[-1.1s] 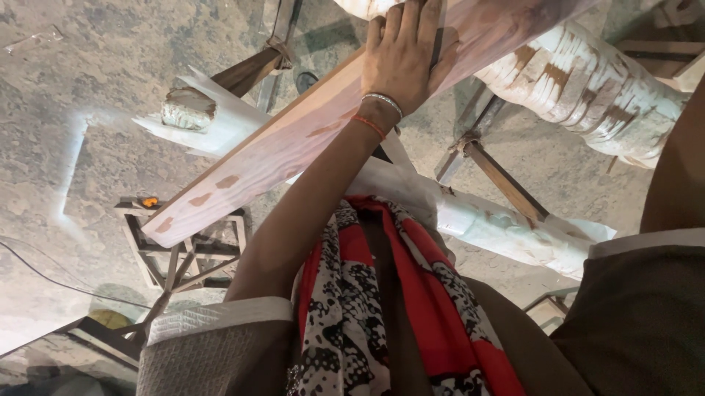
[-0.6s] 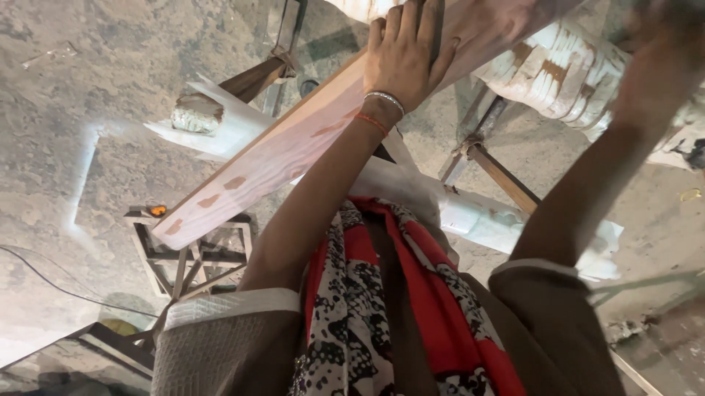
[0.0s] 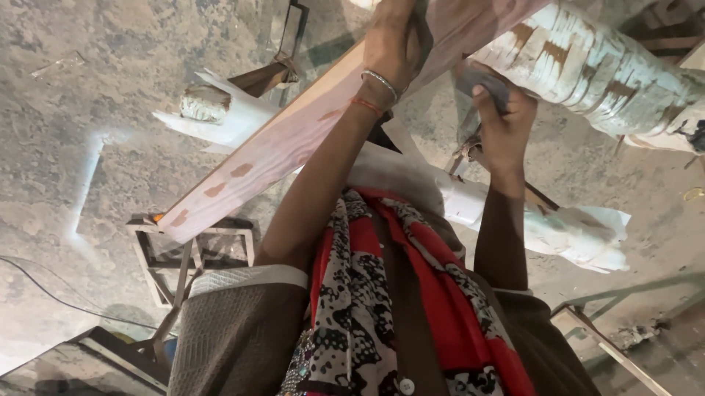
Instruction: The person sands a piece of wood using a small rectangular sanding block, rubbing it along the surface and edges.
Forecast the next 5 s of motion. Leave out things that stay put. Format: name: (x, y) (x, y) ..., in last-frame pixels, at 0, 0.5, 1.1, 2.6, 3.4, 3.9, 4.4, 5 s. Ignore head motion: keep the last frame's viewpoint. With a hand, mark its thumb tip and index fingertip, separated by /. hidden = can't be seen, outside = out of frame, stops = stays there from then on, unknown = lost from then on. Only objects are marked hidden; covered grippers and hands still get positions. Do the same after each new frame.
small rectangular sanding block: (487, 85) (486, 69) (473, 67) (459, 70) (454, 74) (446, 77) (447, 81) (442, 96)
left hand: (413, 26)/outside (410, 22)/(415, 4) (410, 15)/(412, 14) (413, 14)/(416, 7) stops
right hand: (480, 88)/(481, 69) (493, 76)/(474, 54) (486, 71)/(465, 58) (476, 81)/(447, 58) (478, 84)/(444, 65) (458, 78)/(435, 68) (460, 86)/(436, 69) (452, 102)/(432, 85)

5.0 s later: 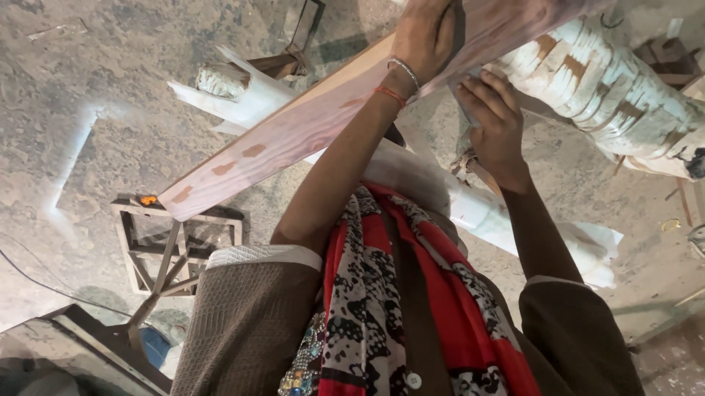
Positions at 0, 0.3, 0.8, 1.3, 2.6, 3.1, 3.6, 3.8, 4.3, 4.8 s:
small rectangular sanding block: (468, 97) (469, 88) (470, 89) (469, 96) (453, 91) (447, 97) (446, 103) (439, 102) (438, 104) hidden
right hand: (477, 104)/(460, 85) (479, 96)/(460, 78) (474, 97)/(459, 81) (476, 100)/(459, 88) (453, 96)/(444, 87) (451, 98)/(440, 89) (457, 112)/(440, 95) (451, 108)/(434, 94) (440, 107)/(431, 95) (508, 90)/(496, 60)

